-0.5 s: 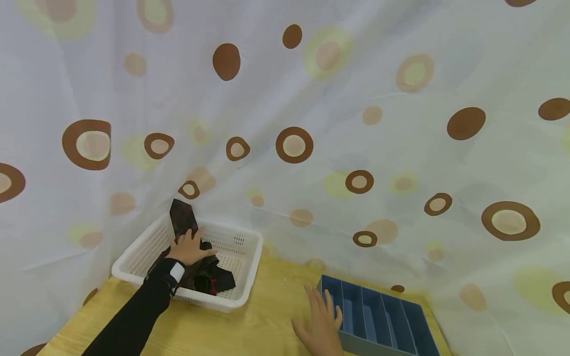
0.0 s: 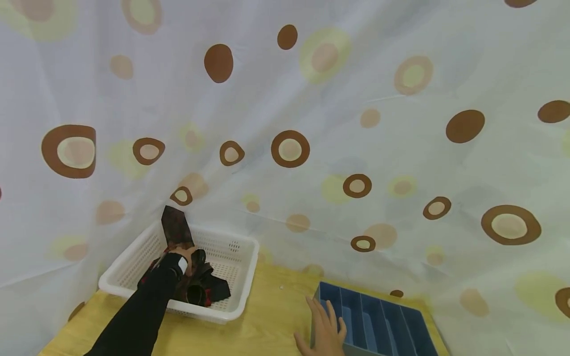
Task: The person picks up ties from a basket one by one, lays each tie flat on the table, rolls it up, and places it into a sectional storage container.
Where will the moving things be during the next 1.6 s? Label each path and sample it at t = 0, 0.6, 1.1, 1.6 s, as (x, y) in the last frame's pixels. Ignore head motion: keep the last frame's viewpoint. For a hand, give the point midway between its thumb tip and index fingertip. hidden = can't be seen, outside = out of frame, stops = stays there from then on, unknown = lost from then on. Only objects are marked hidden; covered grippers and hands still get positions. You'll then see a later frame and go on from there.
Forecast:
brown patterned tie: (184, 252) (194, 261) (245, 233) hidden
right hand: (305, 307) (304, 308) (281, 292) unknown

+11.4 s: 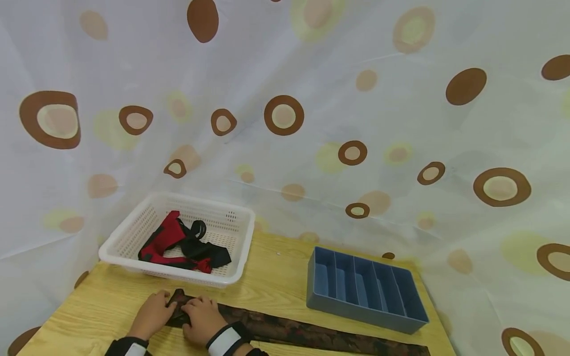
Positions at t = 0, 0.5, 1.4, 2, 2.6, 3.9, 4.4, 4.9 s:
brown patterned tie: (283, 331) (284, 332) (280, 329) (285, 330) (290, 331) (302, 332) (298, 332) (306, 335)
left hand: (185, 293) (203, 295) unknown
right hand: (192, 312) (205, 314) (215, 318) (230, 326) (235, 322) (252, 324) (252, 321) (268, 327)

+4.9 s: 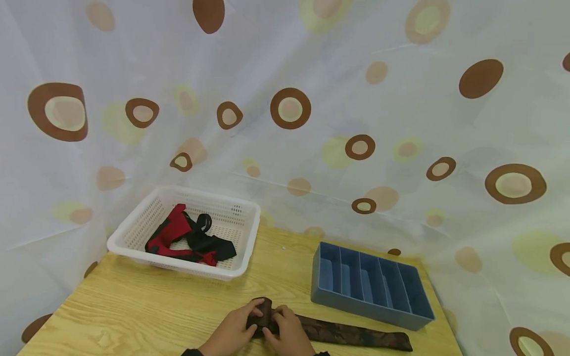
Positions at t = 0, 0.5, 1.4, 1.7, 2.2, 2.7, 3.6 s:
brown patterned tie: (310, 329) (310, 328) (320, 337) (319, 337) (280, 322) (281, 323) (288, 326)
left hand: (269, 309) (268, 302) (282, 306) (286, 309) (273, 307) (281, 310) (283, 313)
right hand: (272, 320) (275, 316) (282, 318) (286, 316) (285, 324) (287, 328) (296, 328)

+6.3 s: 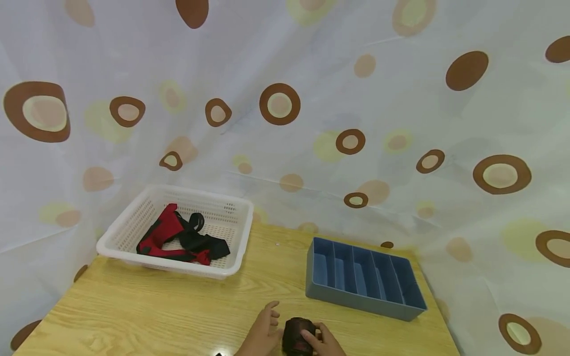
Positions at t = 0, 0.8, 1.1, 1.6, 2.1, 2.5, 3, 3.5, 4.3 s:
brown patterned tie: (298, 335) (285, 302) (282, 312) (287, 306) (284, 302) (279, 299) (284, 304) (318, 293) (360, 280)
left hand: (292, 312) (295, 290) (291, 292) (291, 295) (292, 287) (288, 287) (289, 292) (285, 293) (284, 298)
right hand: (311, 320) (300, 286) (294, 291) (302, 277) (296, 284) (296, 286) (299, 290) unknown

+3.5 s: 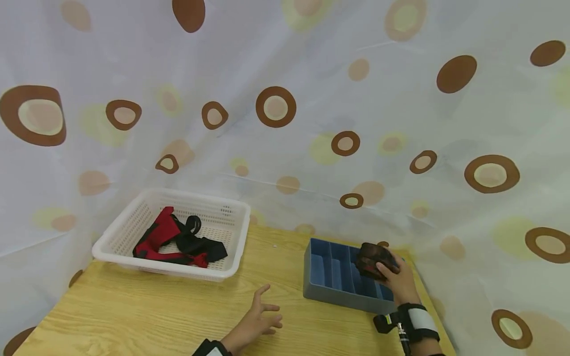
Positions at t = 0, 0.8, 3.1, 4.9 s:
brown patterned tie: (314, 294) (357, 279) stops
red and black tie: (161, 232) (161, 232) (222, 199) (279, 329)
left hand: (282, 294) (282, 299) (243, 199) (215, 302)

